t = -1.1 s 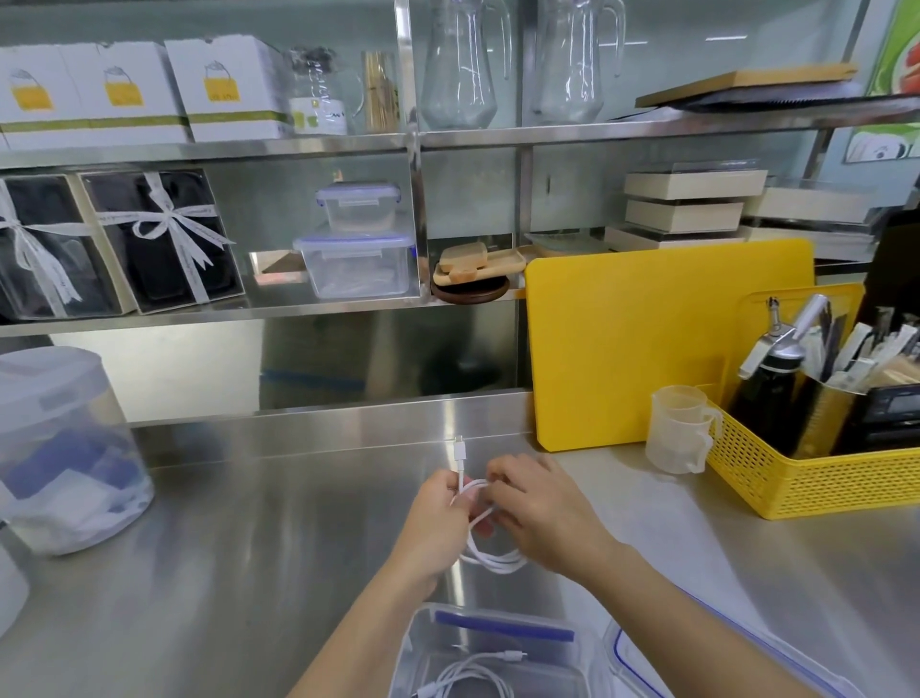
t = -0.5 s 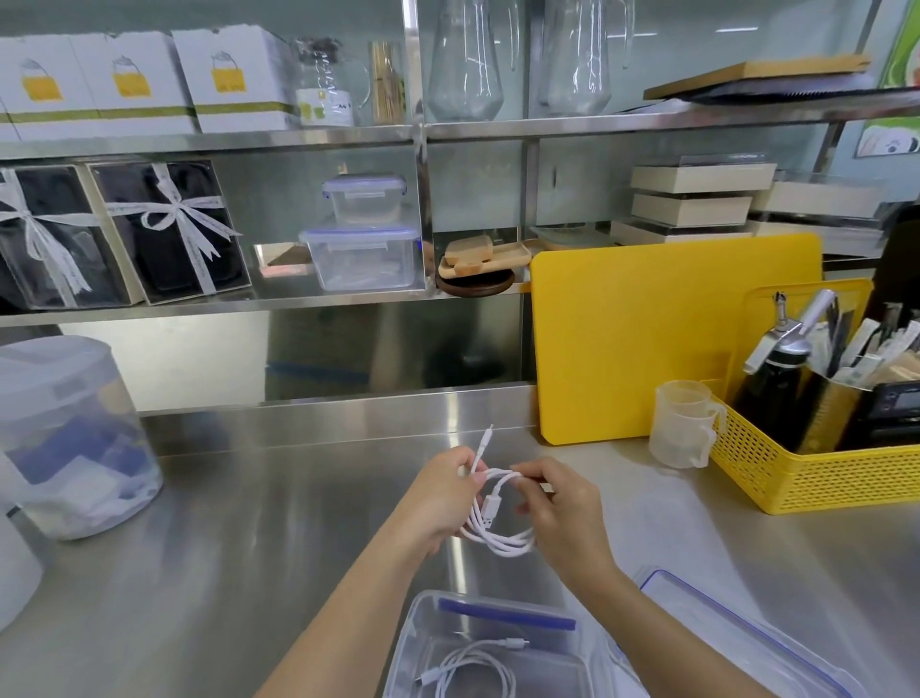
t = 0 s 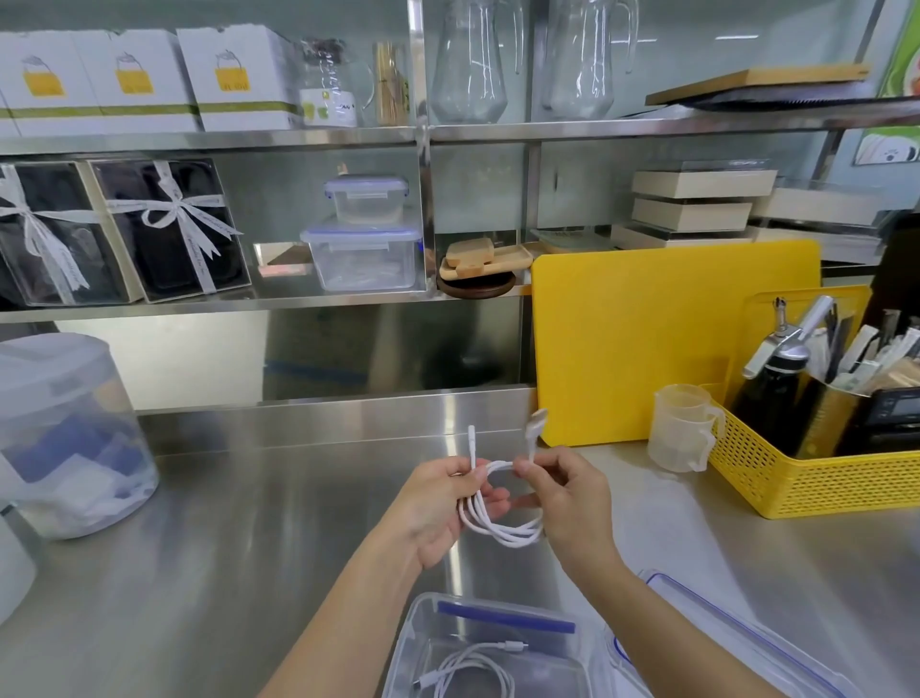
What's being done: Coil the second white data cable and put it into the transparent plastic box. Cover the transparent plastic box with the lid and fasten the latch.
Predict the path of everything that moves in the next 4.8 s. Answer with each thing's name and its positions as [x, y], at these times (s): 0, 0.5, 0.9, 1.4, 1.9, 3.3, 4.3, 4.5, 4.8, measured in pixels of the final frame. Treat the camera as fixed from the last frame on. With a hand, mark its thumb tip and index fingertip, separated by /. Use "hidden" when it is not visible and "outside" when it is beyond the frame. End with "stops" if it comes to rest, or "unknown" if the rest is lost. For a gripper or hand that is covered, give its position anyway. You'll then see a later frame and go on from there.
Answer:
white data cable: [502, 504] [508, 567] [535, 673] outside outside outside stops
clear lid with blue seal: [733, 645] [733, 645] [733, 645] [733, 645] [733, 645] [811, 609] outside outside outside
transparent plastic box with blue latches: [496, 653] [496, 653] [496, 653] [496, 653] [496, 653] [496, 653] [496, 653] [496, 653] outside
left hand: [485, 471]/[498, 471] [506, 547]/[493, 532] [528, 633]/[512, 617] [528, 659]/[538, 643] [545, 651]/[538, 640] [633, 502]/[675, 538] [438, 635]/[413, 573] [442, 646]/[414, 589] [437, 634]/[422, 601]
right hand: [518, 461]/[517, 468] [507, 535]/[525, 528] [536, 626]/[551, 615] [564, 655]/[556, 647] [564, 649]/[561, 643] [867, 579]/[816, 584] [542, 665]/[575, 620] [540, 688]/[576, 642] [557, 667]/[581, 643]

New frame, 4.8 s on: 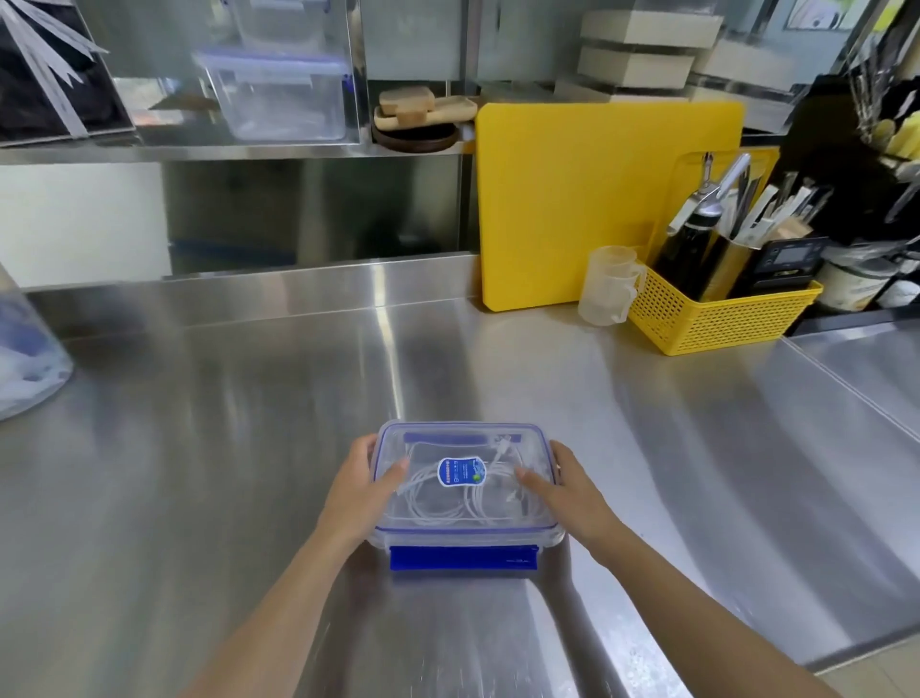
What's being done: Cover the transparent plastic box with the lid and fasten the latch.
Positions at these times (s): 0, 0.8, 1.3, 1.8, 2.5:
left hand: [407, 455]/[389, 435] [405, 443]/[402, 426] [500, 592]/[521, 535] [466, 605]/[504, 543] [494, 580]/[509, 533]
right hand: [510, 461]/[527, 447] [513, 434]/[511, 424] [513, 423]/[494, 415] [484, 423]/[483, 419] [453, 421]/[456, 419]

